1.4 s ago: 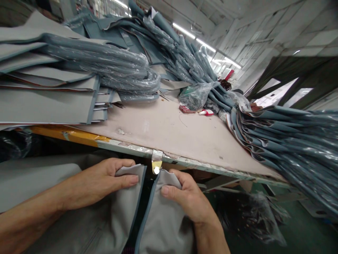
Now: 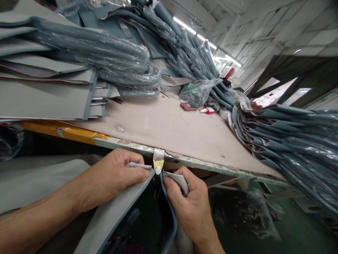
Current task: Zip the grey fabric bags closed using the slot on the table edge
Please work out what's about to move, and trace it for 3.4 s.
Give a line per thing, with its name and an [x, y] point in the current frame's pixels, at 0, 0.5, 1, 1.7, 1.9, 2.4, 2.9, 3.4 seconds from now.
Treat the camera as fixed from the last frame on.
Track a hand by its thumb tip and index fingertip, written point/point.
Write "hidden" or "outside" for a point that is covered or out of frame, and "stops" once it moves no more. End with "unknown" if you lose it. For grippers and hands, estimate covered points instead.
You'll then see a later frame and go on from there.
grey-blue fabric bag: [129, 212] [132, 211] [133, 210] [141, 211] [143, 211] [146, 212] [138, 226] [141, 179]
left hand: [153, 173]/[137, 181] [154, 172]/[141, 177] [154, 167]/[142, 175] [160, 164]/[152, 172] [159, 164]/[148, 174] [158, 156]/[151, 167] [164, 146]/[151, 155] [160, 131]/[150, 141]
right hand: [167, 178]/[169, 191] [166, 174]/[168, 184] [165, 173]/[169, 185] [166, 166]/[171, 181] [165, 166]/[169, 180] [169, 157]/[173, 173] [170, 148]/[174, 161] [171, 139]/[168, 151]

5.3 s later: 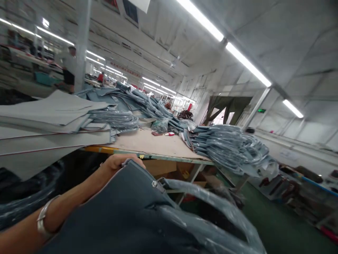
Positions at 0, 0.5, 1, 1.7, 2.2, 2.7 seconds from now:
grey-blue fabric bag: [132, 219] [128, 211] [117, 210] [124, 211] [117, 210] [137, 178]
silver zipper slider: [155, 185] [143, 187] [135, 195] [144, 195] [180, 179] hidden
left hand: [140, 166]/[141, 170] [123, 172]/[127, 176] [116, 179]/[122, 179] unknown

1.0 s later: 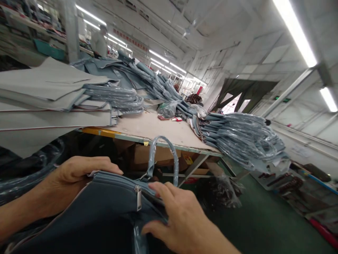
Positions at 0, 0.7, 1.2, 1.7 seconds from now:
grey-blue fabric bag: [114, 219] [124, 219] [118, 207] [141, 177]
silver zipper slider: [138, 193] [149, 193] [191, 174] hidden
right hand: [144, 229]/[151, 192] [154, 195]/[149, 200] [195, 174]/[190, 175] [185, 196]/[174, 191]

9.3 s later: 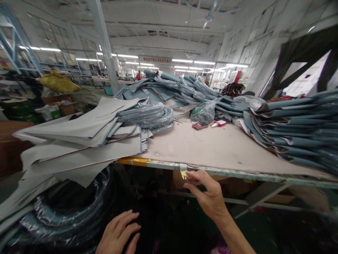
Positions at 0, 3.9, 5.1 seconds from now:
left hand: [133, 234]/[138, 228] outside unknown

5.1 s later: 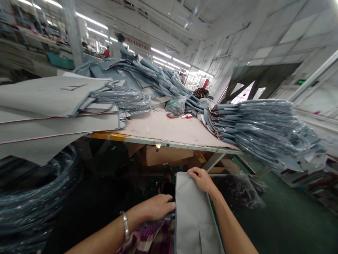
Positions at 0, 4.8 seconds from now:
grey-blue fabric bag: [193, 219] [34, 196]
right hand: [190, 172]/[187, 176] [202, 167]/[201, 174]

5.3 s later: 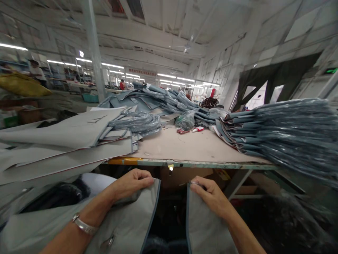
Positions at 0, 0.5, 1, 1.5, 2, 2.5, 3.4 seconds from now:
grey-blue fabric bag: [148, 222] [158, 204] [163, 192] [164, 189] [165, 190] stops
left hand: [157, 180]/[146, 189] [163, 183]/[157, 187] [168, 169]/[161, 176] [169, 170]/[163, 177] [170, 170]/[164, 177] [170, 168]/[164, 175] [171, 164]/[165, 172]
right hand: [191, 183]/[194, 193] [177, 173]/[184, 182] [176, 166]/[183, 174] [174, 167]/[181, 175] [173, 167]/[180, 175] [172, 166]/[180, 173] [173, 164]/[178, 170]

